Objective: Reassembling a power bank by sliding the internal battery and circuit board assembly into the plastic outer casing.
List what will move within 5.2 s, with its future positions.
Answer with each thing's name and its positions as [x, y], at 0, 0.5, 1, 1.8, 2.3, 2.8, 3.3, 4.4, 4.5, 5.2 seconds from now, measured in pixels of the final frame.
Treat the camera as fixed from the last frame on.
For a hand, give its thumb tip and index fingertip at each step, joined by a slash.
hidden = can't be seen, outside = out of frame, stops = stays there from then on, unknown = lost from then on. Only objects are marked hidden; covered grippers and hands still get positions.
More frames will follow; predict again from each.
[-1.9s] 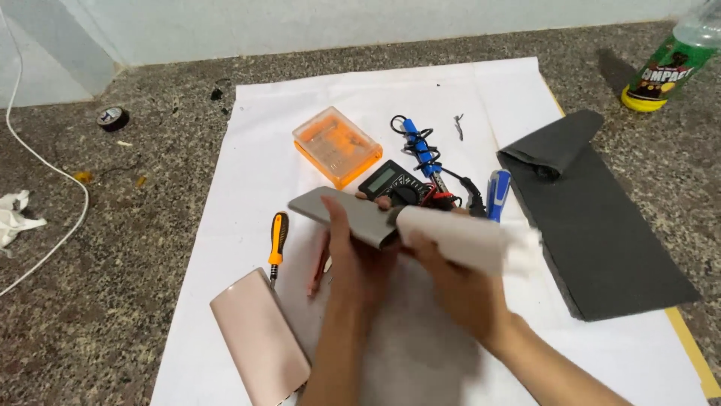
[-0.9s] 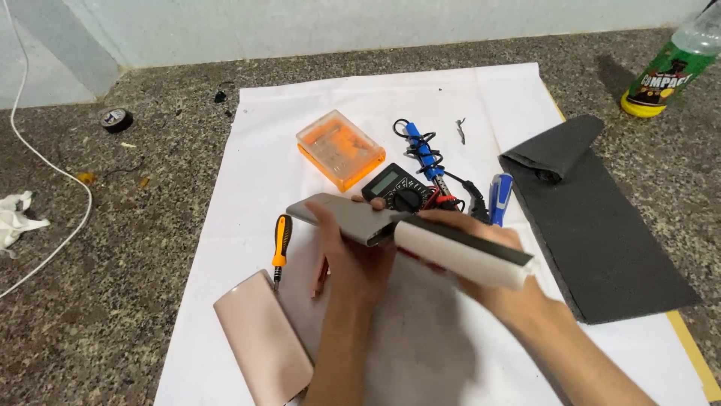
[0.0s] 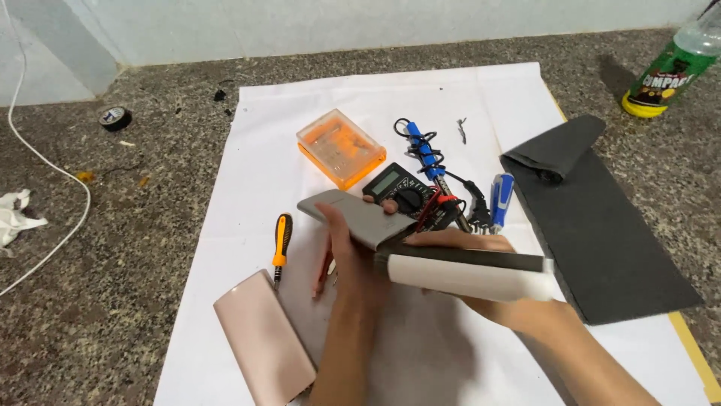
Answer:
gray power bank casing: [357, 219] [360, 217] [354, 216] [352, 216] [346, 220] [349, 218] [343, 219] [349, 217] [347, 219] [343, 217]
white battery assembly with dark edge: [466, 273] [469, 259] [456, 272] [447, 286] [465, 257] [450, 280] [463, 256] [459, 263] [451, 269] [461, 254]
left hand: [317, 202]/[371, 205] [320, 201]/[374, 204] [307, 205]/[369, 196] [295, 212]/[361, 197] [296, 208]/[360, 202] [303, 206]/[364, 204] [298, 210]/[358, 202] [303, 206]/[365, 202] [303, 208]/[364, 203] [295, 212]/[356, 198]
right hand: [434, 275]/[410, 245] [432, 275]/[420, 230] [434, 271]/[420, 227] [417, 260]/[419, 221] [434, 262]/[422, 226] [432, 276]/[411, 239] [432, 269]/[420, 224] [432, 265]/[413, 228] [424, 273]/[409, 230] [438, 265]/[427, 215]

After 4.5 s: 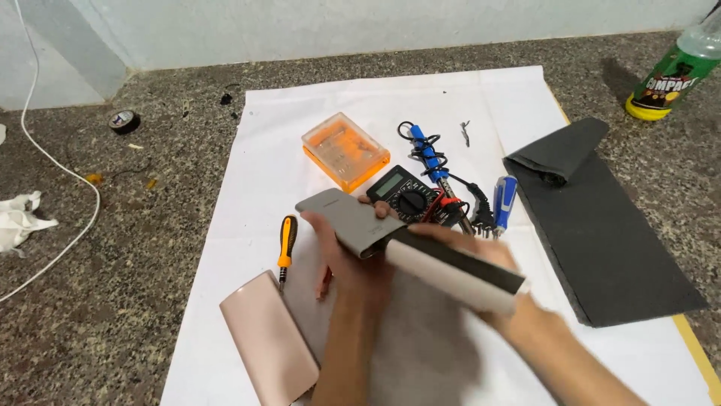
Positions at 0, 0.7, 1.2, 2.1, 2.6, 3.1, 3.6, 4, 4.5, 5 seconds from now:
gray power bank casing: [350, 221] [345, 219] [348, 218] [346, 220] [349, 219] [357, 219] [361, 218] [353, 217] [368, 220] [361, 216]
white battery assembly with dark edge: [454, 271] [463, 256] [457, 260] [465, 255] [454, 262] [449, 282] [452, 291] [460, 276] [479, 262] [492, 224]
left hand: [306, 210]/[367, 205] [298, 214]/[359, 200] [302, 213]/[361, 203] [301, 212]/[361, 203] [303, 213]/[362, 202] [300, 211]/[371, 200] [318, 205]/[379, 201] [306, 209]/[369, 197] [334, 201]/[379, 194] [338, 201]/[374, 192]
right hand: [426, 275]/[412, 232] [440, 267]/[430, 217] [428, 265]/[415, 222] [442, 268]/[428, 222] [417, 268]/[411, 222] [411, 278]/[399, 235] [418, 292]/[407, 251] [430, 278]/[425, 237] [423, 255]/[434, 245] [427, 226]/[443, 219]

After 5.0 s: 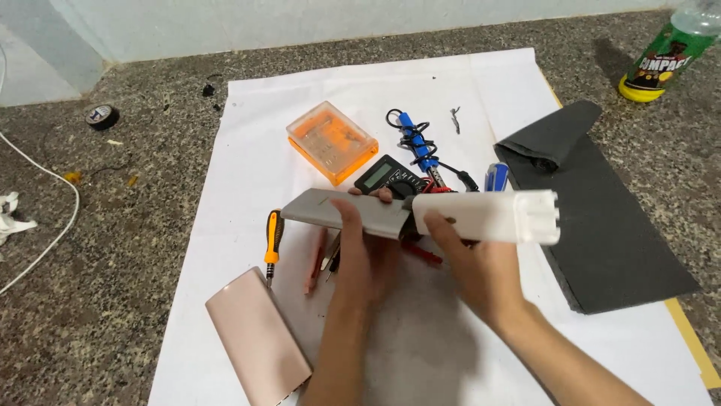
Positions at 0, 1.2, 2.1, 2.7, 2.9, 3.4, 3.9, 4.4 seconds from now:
white battery assembly with dark edge: [484, 217] [474, 229] [466, 228] [460, 240] [467, 235] [470, 235] [458, 257] [480, 226]
right hand: [418, 220]/[436, 212] [421, 257]/[433, 239] [407, 236]/[423, 226] [417, 243]/[433, 216] [421, 246]/[431, 218] [403, 242]/[418, 232] [411, 240]/[427, 224] [410, 234]/[424, 222]

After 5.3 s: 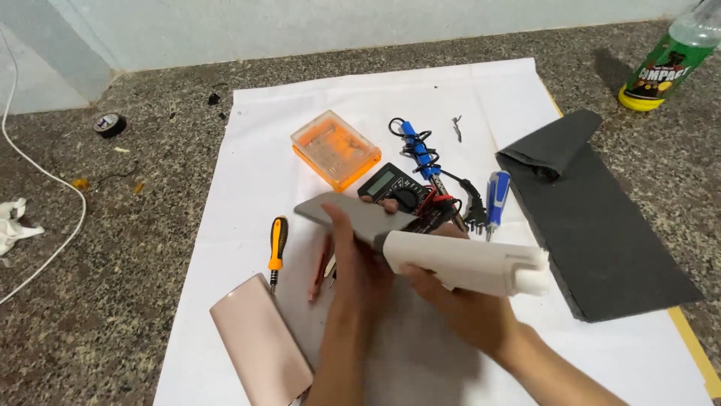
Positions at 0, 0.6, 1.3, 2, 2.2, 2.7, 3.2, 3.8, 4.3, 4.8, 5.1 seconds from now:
gray power bank casing: [356, 218] [367, 216] [416, 242] [410, 245] [409, 244] [411, 245] [418, 246] [420, 247] [418, 248] [415, 243] [409, 246]
white battery assembly with dark edge: [463, 263] [534, 199] [550, 216] [541, 226] [532, 240] [543, 223] [528, 262] [563, 216] [531, 242] [533, 241] [527, 251]
left hand: [322, 201]/[366, 197] [413, 225]/[384, 183] [442, 257]/[425, 208] [425, 254]/[427, 212] [426, 259]/[426, 212] [428, 253]/[427, 214] [439, 268]/[429, 215] [433, 255]/[429, 213] [435, 252]/[430, 215] [425, 258]/[429, 214] [427, 249]/[429, 205]
right hand: [406, 251]/[426, 241] [479, 214]/[505, 182] [479, 239]/[474, 205] [473, 241]/[474, 215] [461, 262]/[459, 224] [474, 237]/[478, 210] [470, 271]/[464, 235] [502, 231]/[502, 221] [476, 266]/[477, 232] [468, 263]/[471, 238] [464, 250]/[485, 229]

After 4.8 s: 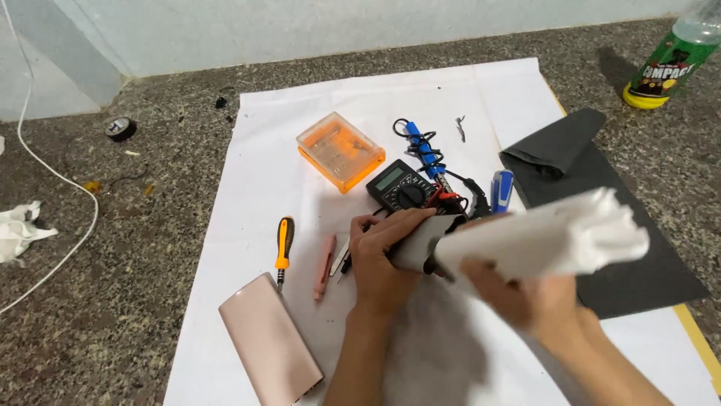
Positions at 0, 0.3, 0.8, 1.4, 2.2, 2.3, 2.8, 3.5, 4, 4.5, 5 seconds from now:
white battery assembly with dark edge: [537, 239] [532, 250] [548, 223] [543, 227] [552, 236] [550, 239] [545, 245] [549, 226] [550, 225] [550, 217] [532, 237]
left hand: [430, 257]/[433, 213] [431, 248]/[433, 204] [426, 248]/[432, 203] [425, 243]/[433, 203] [423, 238]/[431, 202] [423, 237]/[433, 201] [421, 249]/[430, 209] [419, 240]/[429, 204] [420, 241]/[430, 203] [420, 245]/[428, 204] [431, 248]/[426, 210]
right hand: [472, 262]/[475, 237] [468, 249]/[489, 228] [472, 238]/[487, 225] [465, 239]/[472, 231] [478, 241]/[471, 217] [475, 244]/[468, 219] [471, 256]/[474, 222] [477, 233]/[474, 215] [479, 222]/[484, 213] [479, 227]/[491, 218] [466, 256]/[458, 228]

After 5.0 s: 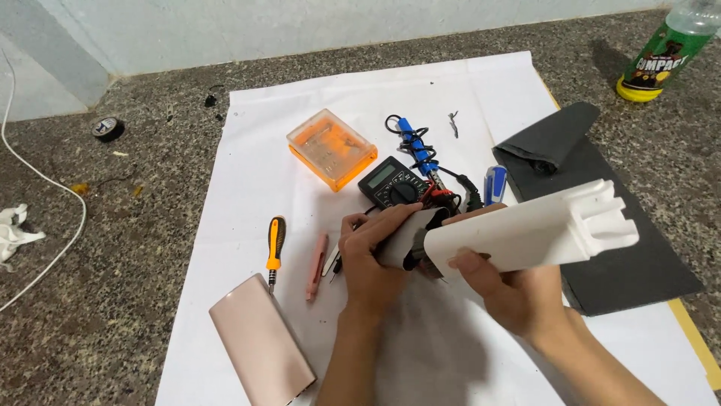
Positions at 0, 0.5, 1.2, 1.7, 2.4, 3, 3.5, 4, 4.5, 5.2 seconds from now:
gray power bank casing: [403, 238] [406, 238] [403, 241] [410, 237] [420, 244] [412, 238] [417, 242] [419, 241] [419, 239] [409, 234]
white battery assembly with dark edge: [527, 232] [545, 205] [520, 238] [537, 215] [544, 237] [541, 223] [562, 198] [567, 212] [557, 202] [523, 260]
left hand: [426, 245]/[420, 206] [425, 246]/[419, 205] [422, 244]/[422, 205] [426, 248]/[425, 207] [440, 253]/[428, 210] [419, 242]/[425, 205] [427, 251]/[428, 210] [429, 250]/[427, 208] [416, 249]/[426, 208] [414, 238]/[422, 207]
right hand: [460, 253]/[452, 224] [478, 227]/[487, 226] [456, 250]/[456, 229] [468, 245]/[475, 219] [471, 265]/[467, 230] [469, 247]/[468, 220] [494, 223]/[501, 206] [491, 232]/[489, 203] [483, 227]/[487, 201] [452, 273]/[448, 230]

